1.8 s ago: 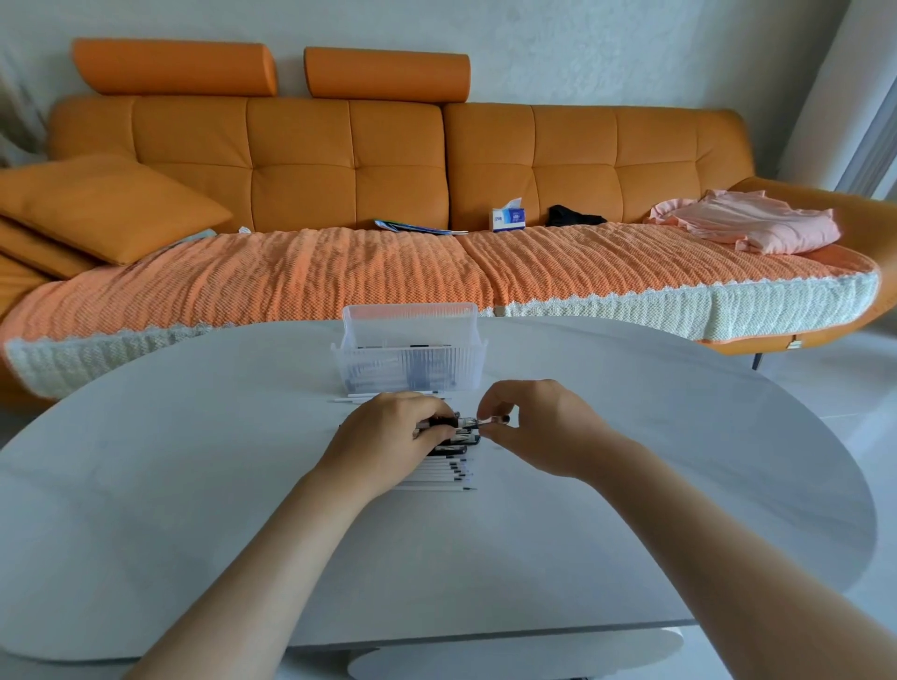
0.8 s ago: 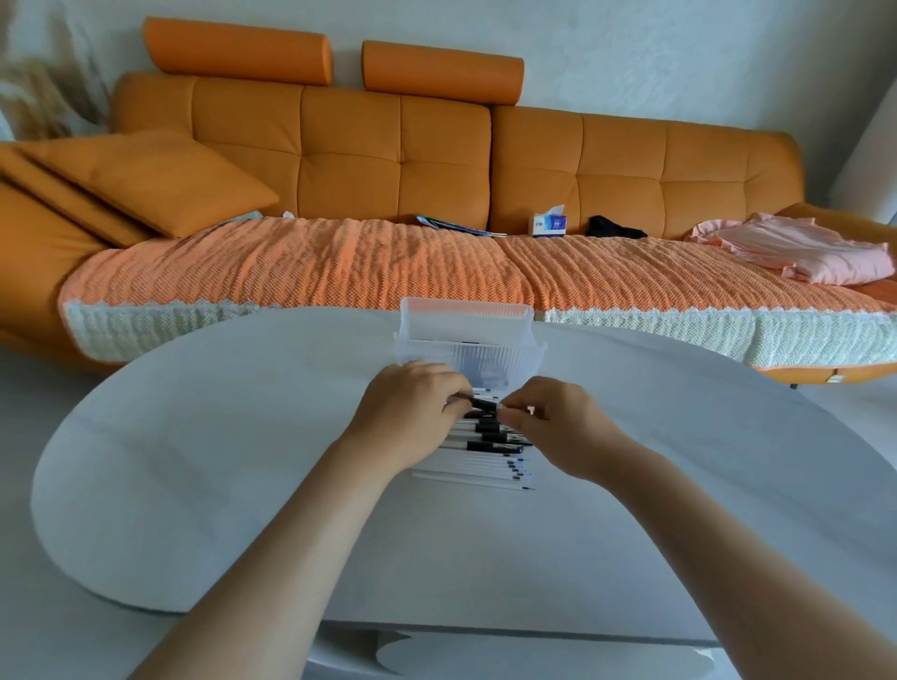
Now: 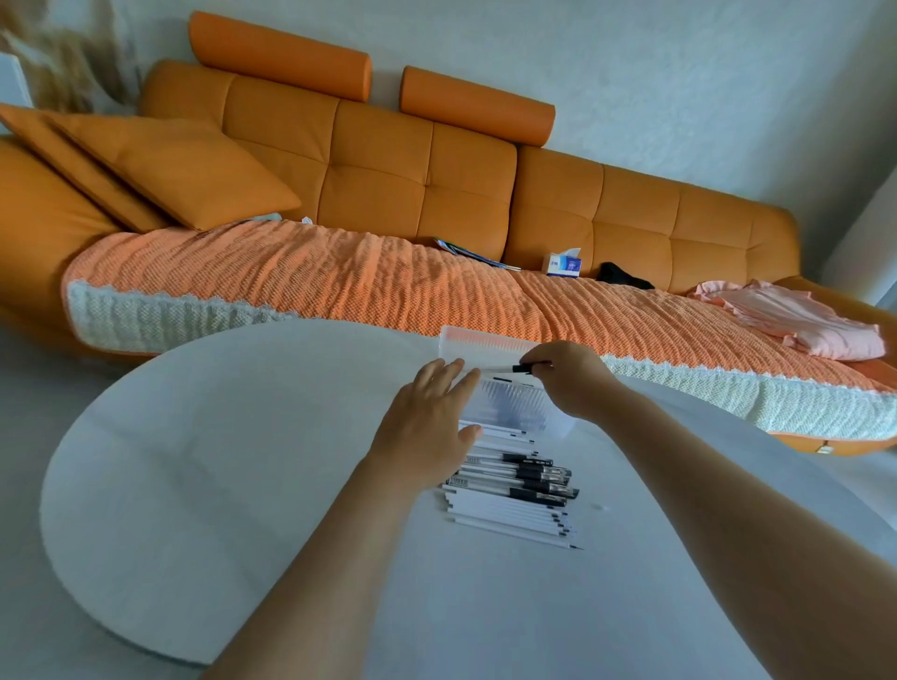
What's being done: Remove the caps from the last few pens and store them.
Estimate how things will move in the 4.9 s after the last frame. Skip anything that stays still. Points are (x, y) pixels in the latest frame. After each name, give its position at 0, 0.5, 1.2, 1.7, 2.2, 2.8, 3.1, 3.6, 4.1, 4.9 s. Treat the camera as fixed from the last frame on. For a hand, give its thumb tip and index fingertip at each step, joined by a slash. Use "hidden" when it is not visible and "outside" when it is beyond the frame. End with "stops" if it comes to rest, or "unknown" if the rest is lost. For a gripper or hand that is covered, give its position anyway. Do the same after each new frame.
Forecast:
clear gel pen with black grip: hidden hidden hidden hidden hidden hidden hidden (522, 461) (510, 456) (534, 444)
thin white pen refill: hidden hidden hidden (527, 526) (534, 490) (530, 485) (532, 493) (523, 528) hidden hidden
left hand: (482, 417)/(477, 358) (487, 415)/(473, 359) (564, 502)/(559, 497) (563, 538)/(554, 527) (554, 489)/(549, 490) (555, 487)/(556, 488) (557, 495)/(560, 499) (555, 535)/(559, 538) (542, 528)/(552, 502) (545, 476)/(535, 436)
right hand: (540, 360)/(522, 363) (509, 373)/(508, 390) (609, 486)/(590, 483) (611, 506)/(601, 507) (598, 491)/(595, 491) (578, 491)/(581, 489) (580, 494)/(592, 515) (587, 464)/(577, 467) (562, 466)/(559, 467) (589, 437)/(574, 441)

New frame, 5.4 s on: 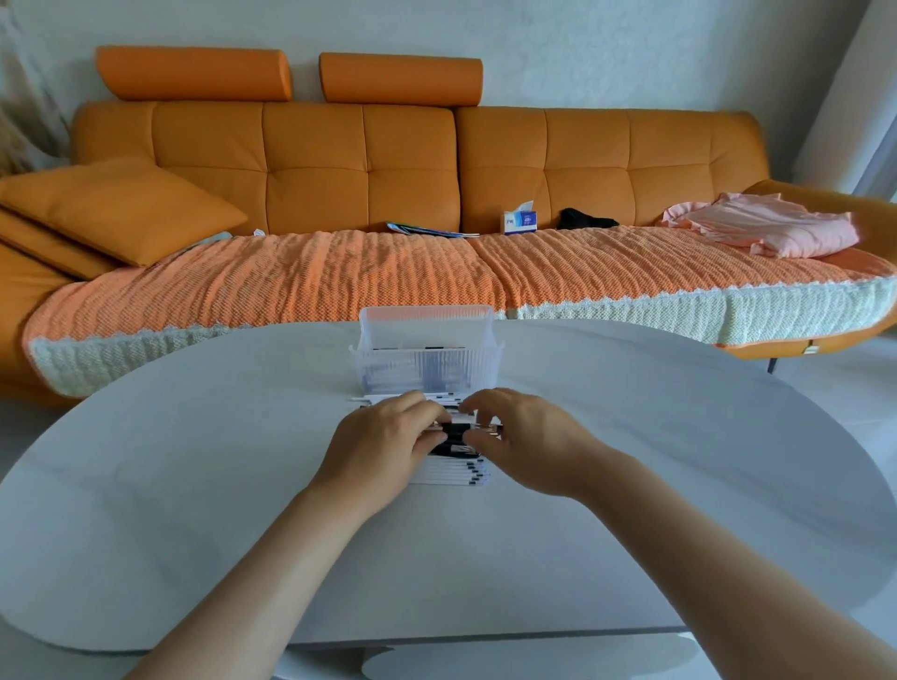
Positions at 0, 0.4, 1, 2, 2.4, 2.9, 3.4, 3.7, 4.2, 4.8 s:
clear gel pen with black grip: (432, 428) (438, 433) (421, 422) (435, 429) (431, 432) (426, 433) (426, 435) (425, 435) (330, 423) (380, 443)
thin white pen refill: hidden hidden hidden hidden hidden hidden hidden hidden (442, 427) (434, 448)
left hand: (440, 437)/(441, 426) (457, 442)/(458, 430) (435, 426)/(436, 419) (452, 433)/(460, 425) (458, 434)/(463, 430) (456, 428)/(458, 430) (453, 425)/(455, 433) (462, 434)/(463, 427) (376, 426)/(364, 425) (430, 442)/(427, 441)
right hand: (468, 428)/(461, 415) (469, 429)/(482, 447) (499, 421)/(481, 422) (488, 426)/(480, 423) (482, 426)/(481, 435) (473, 428)/(472, 431) (478, 430)/(477, 432) (475, 432)/(476, 436) (506, 414)/(501, 429) (473, 436)/(469, 439)

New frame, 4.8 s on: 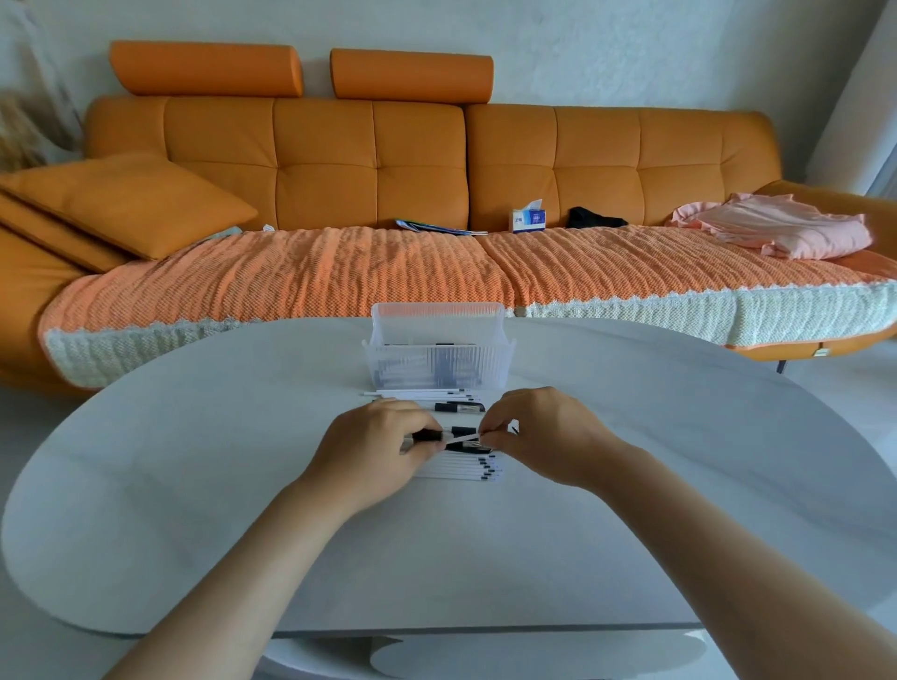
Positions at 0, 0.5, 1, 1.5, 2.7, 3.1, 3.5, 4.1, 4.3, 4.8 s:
clear gel pen with black grip: (392, 437) (408, 461) (408, 454) (368, 415) (379, 399) (393, 408) stops
thin white pen refill: (446, 443) (463, 458) hidden hidden hidden hidden hidden hidden hidden hidden
thin white pen refill: hidden (428, 397) (428, 397) (426, 398) (452, 407) (470, 409) (473, 404) (473, 403) (476, 406) (479, 407)
left hand: (442, 438)/(439, 436) (457, 476)/(454, 462) (459, 470)/(459, 449) (403, 406)/(405, 411) (425, 404)/(424, 388) (440, 411)/(438, 412) (450, 404)/(446, 400) (440, 399)/(445, 389) (444, 404)/(449, 397) (447, 408)/(451, 401)
right hand: (484, 432)/(481, 435) (512, 446)/(514, 441) (511, 405)/(502, 404) (498, 392)/(458, 389) (504, 398)/(492, 400) (507, 402)/(492, 402) (531, 398)/(501, 402) (527, 401)/(498, 404) (516, 406)/(493, 403) (508, 409)/(509, 411)

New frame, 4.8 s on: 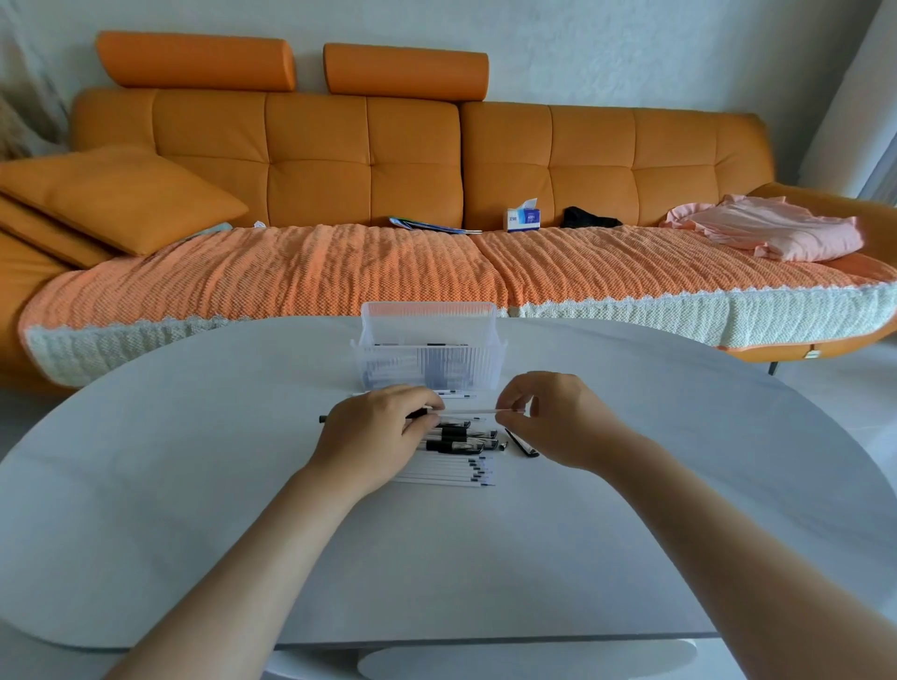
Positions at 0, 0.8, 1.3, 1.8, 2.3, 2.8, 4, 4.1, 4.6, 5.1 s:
clear gel pen with black grip: (378, 415) (408, 427) (424, 433) (443, 408) (436, 403) (432, 403) (412, 423) stops
small silver pen tip cone: (502, 446) (502, 446) (502, 446) (502, 446) (502, 446) (502, 446) (503, 444) (502, 445) (485, 424) (486, 424)
left hand: (436, 410)/(440, 404) (469, 424)/(466, 425) (486, 421)/(480, 429) (499, 413)/(496, 424) (499, 404)/(493, 417) (482, 398)/(483, 407) (466, 425)/(465, 423) stops
right hand: (499, 412)/(499, 414) (480, 421)/(481, 426) (504, 423)/(506, 442) (517, 416)/(525, 431) (514, 416)/(532, 423) (511, 403)/(519, 426) (504, 439)/(496, 436) (500, 440)/(495, 438) (489, 428)/(489, 424) (491, 428)/(490, 424)

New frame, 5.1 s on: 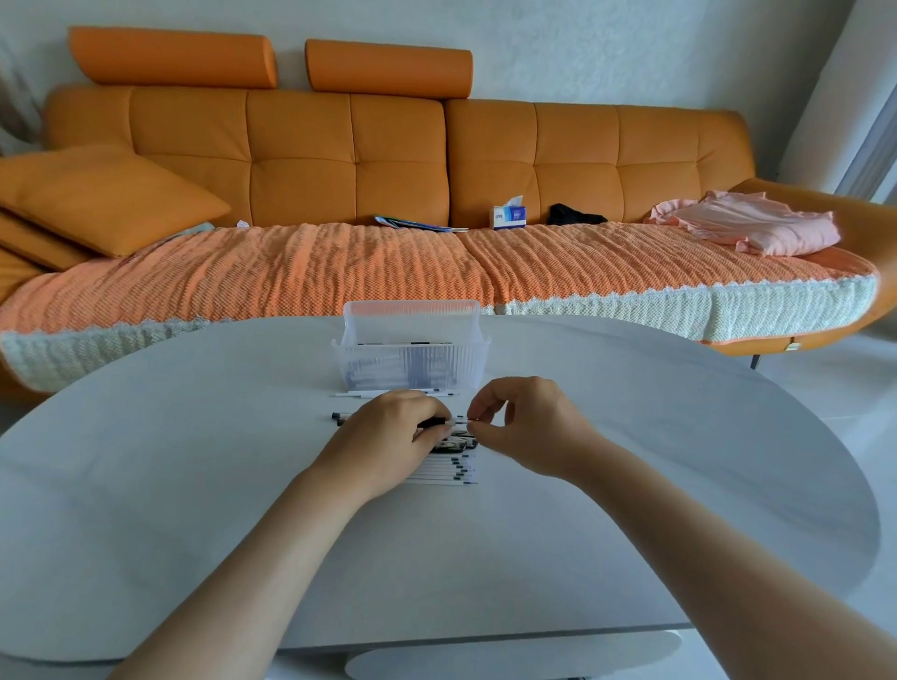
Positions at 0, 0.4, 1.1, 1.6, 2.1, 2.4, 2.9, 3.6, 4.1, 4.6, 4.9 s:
clear pen cap with black clip: (508, 441) (508, 441) (508, 441) (508, 441) (508, 441) (508, 441) (516, 431) (495, 412) (491, 415) (458, 420) hidden
left hand: (450, 422)/(451, 419) (456, 429)/(454, 425) (459, 432)/(460, 427) (454, 430)/(455, 427) (456, 424)/(464, 426) (447, 411)/(453, 408) (453, 415)/(458, 409) (453, 416)/(453, 412) (446, 414)/(456, 417) (424, 416)/(434, 414) (395, 406)/(397, 409)
right hand: (473, 426)/(472, 422) (464, 424)/(467, 420) (465, 420)/(467, 437) (461, 421)/(467, 430) (471, 416)/(471, 432) (508, 403)/(508, 410) (512, 425)/(512, 422) (492, 412)/(490, 405) (476, 411)/(474, 418) (452, 415)/(455, 436) (427, 410)/(412, 392)

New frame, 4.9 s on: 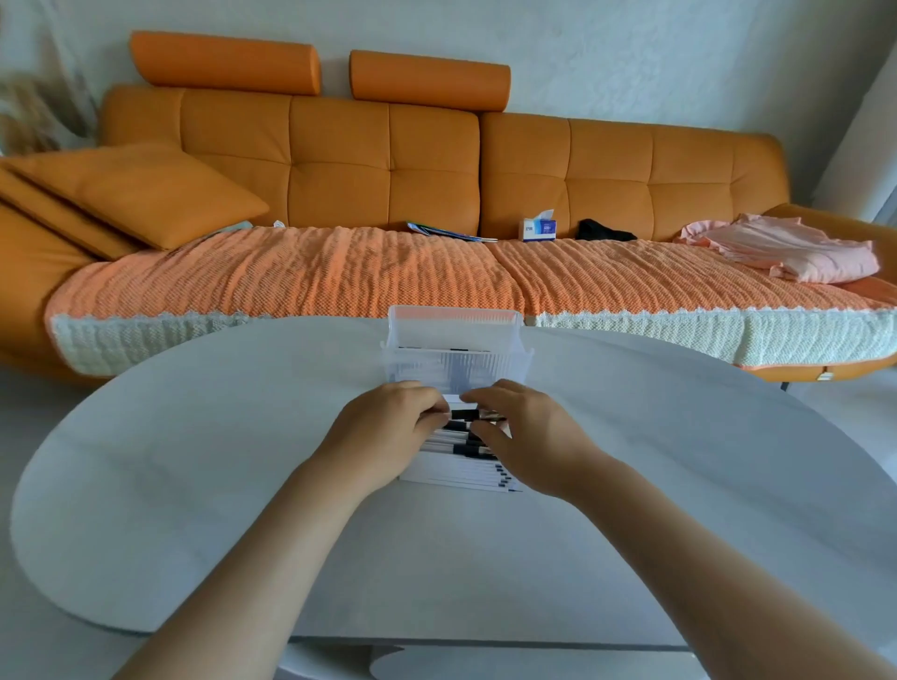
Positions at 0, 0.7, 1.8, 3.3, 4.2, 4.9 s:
clear gel pen with black grip: (437, 414) (455, 339) hidden hidden hidden hidden
thin white pen refill: hidden hidden hidden (467, 446) (463, 440) (458, 463)
left hand: (446, 409)/(446, 412) (430, 385)/(416, 334) (467, 412)/(469, 389) (485, 448)/(478, 448) (485, 436)/(482, 440) (485, 463)/(490, 463)
right hand: (476, 415)/(460, 396) (485, 322)/(466, 325) (532, 388)/(510, 392) (527, 450)/(521, 451) (512, 441)/(507, 441) (503, 444)/(508, 448)

